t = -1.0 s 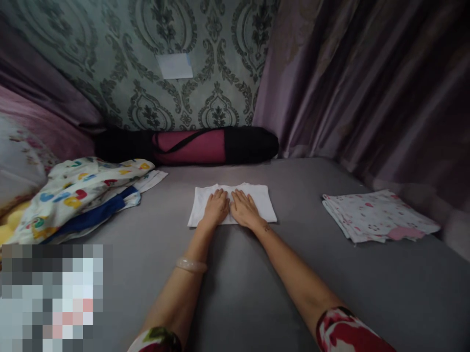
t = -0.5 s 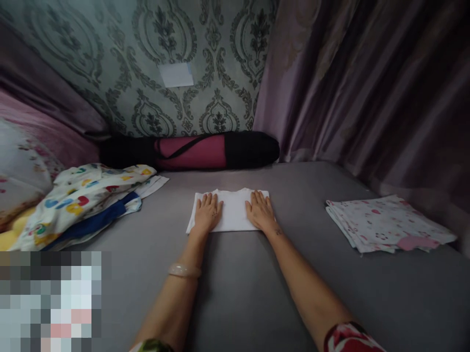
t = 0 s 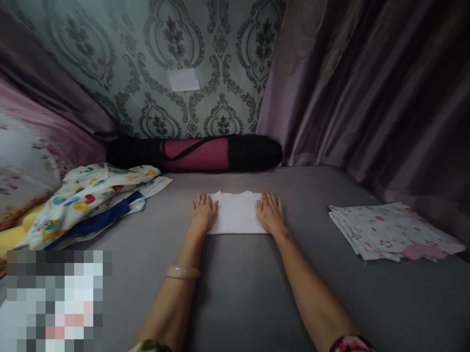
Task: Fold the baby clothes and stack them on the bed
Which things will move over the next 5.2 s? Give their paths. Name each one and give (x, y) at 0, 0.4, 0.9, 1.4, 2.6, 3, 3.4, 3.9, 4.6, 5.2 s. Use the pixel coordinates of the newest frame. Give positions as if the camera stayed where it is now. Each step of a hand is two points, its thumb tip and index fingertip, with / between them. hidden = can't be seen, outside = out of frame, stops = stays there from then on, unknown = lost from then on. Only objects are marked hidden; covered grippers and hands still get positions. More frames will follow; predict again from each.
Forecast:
folded white baby garment: (237, 213) (237, 213) (237, 213) (237, 213) (237, 213) (237, 213) (235, 214) (242, 200) (248, 253) (246, 256)
left hand: (216, 202)/(209, 197) (217, 204)/(209, 198) (229, 202)/(226, 194) (229, 203)/(229, 196) (232, 208)/(226, 200) (208, 201)/(211, 195) (208, 200)/(211, 197) (205, 186)/(204, 184) (196, 270)/(211, 264) (232, 257)/(235, 240)
right hand: (258, 202)/(263, 194) (254, 205)/(260, 197) (240, 201)/(243, 193) (232, 205)/(232, 196) (239, 210)/(240, 201) (261, 197)/(257, 193) (261, 198)/(258, 193) (280, 185)/(277, 181) (305, 268)/(290, 268) (259, 261)/(252, 238)

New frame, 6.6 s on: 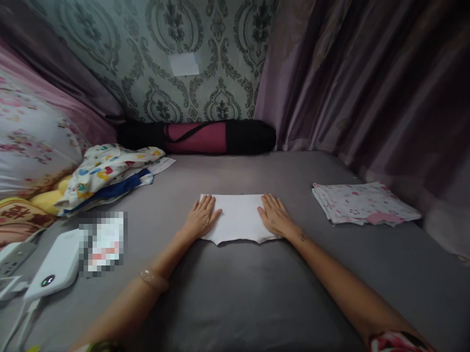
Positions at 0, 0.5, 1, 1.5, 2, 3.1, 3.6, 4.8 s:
left hand: (221, 211)/(216, 199) (208, 212)/(206, 201) (200, 211)/(200, 203) (190, 206)/(195, 202) (189, 205)/(195, 201) (230, 222)/(231, 209) (240, 232)/(241, 212) (214, 213)/(203, 212)
right hand: (258, 209)/(260, 197) (262, 209)/(265, 197) (243, 216)/(241, 203) (223, 220)/(221, 206) (199, 213)/(203, 200) (235, 220)/(232, 205) (255, 213)/(255, 200) (275, 218)/(274, 216)

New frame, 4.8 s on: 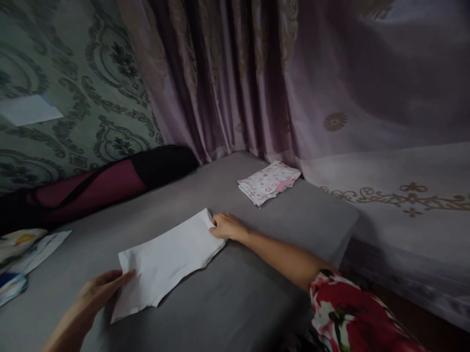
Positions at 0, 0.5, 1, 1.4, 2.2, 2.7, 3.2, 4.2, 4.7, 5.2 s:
folded white baby garment: (170, 258) (171, 247) (244, 175) (271, 164) (269, 171) (269, 171) (260, 180) stops
colorful printed baby shirt: (16, 244) (16, 244) (16, 244) (16, 244) (16, 244) (16, 244) (16, 244) (16, 244) (16, 244) outside
right hand: (211, 229)/(212, 227) (209, 227)/(212, 226) (265, 168)/(262, 166) (286, 156)/(284, 153) (276, 165)/(280, 165) (274, 165)/(281, 164) (263, 163)/(265, 164) (221, 216)/(218, 212) (146, 259)/(143, 254) (142, 268)/(135, 264)

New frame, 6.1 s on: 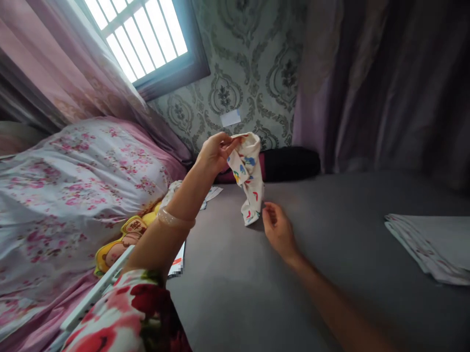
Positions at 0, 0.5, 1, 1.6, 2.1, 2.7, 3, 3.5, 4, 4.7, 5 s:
colorful printed baby shirt: (249, 176) (297, 192) (335, 223) (299, 246) (301, 240) (299, 245) (285, 228) (244, 208) (267, 187) (268, 179) (262, 179)
left hand: (231, 140)/(228, 131) (298, 168)/(294, 148) (280, 174)/(274, 174) (267, 198)/(263, 199) (260, 198)/(263, 206) (259, 212)/(258, 210) (237, 189)/(239, 185) (207, 144)/(210, 142) (231, 137)/(229, 132) (233, 138)/(233, 138) (235, 143)/(235, 143)
right hand: (265, 211)/(264, 205) (318, 181)/(314, 174) (345, 185)/(329, 189) (301, 227)/(300, 218) (313, 219)/(306, 217) (315, 214)/(311, 209) (306, 188)/(308, 189) (284, 126)/(289, 128) (296, 122)/(298, 126) (300, 127)/(301, 132) unknown

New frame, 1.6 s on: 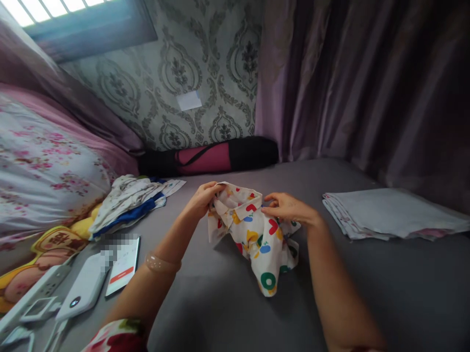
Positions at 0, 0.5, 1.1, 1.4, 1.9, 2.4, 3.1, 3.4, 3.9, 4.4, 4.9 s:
colorful printed baby shirt: (256, 231) (259, 224) (256, 230) (238, 219) (195, 202) (220, 177) (221, 168) (215, 168) (227, 170) (218, 163) (227, 156)
left hand: (228, 187)/(225, 188) (221, 188)/(226, 196) (220, 202)/(220, 200) (189, 181)/(193, 176) (139, 124)/(146, 123) (174, 117)/(172, 111) (178, 118)/(179, 119) (183, 126)/(183, 126) (182, 116)/(182, 120) (174, 83)/(173, 93) (163, 86)/(167, 94)
right hand: (259, 212)/(260, 204) (270, 203)/(264, 202) (270, 199)/(268, 195) (258, 176)/(262, 176) (232, 105)/(240, 109) (245, 102)/(248, 107) (250, 108)/(253, 115) unknown

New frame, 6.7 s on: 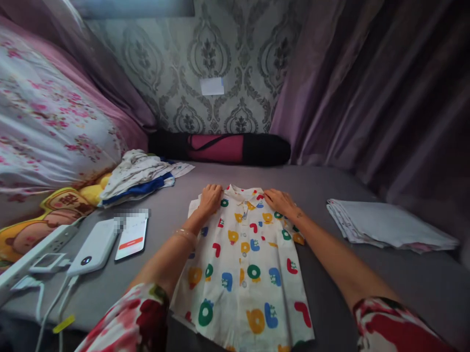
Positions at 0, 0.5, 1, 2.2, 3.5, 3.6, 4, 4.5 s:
colorful printed baby shirt: (242, 259) (245, 236) (247, 229) stops
left hand: (220, 192)/(222, 192) (223, 185)/(226, 185) (228, 180)/(228, 182) (247, 179)/(248, 176) (278, 196)/(275, 188) (277, 196)/(274, 188) (261, 187)/(264, 182) (202, 187)/(200, 188)
right hand: (266, 196)/(264, 197) (263, 187)/(263, 187) (263, 180)/(263, 182) (287, 181)/(287, 186) (298, 191)/(295, 190) (288, 189)/(285, 186) (274, 193)/(275, 187) (226, 188)/(229, 182)

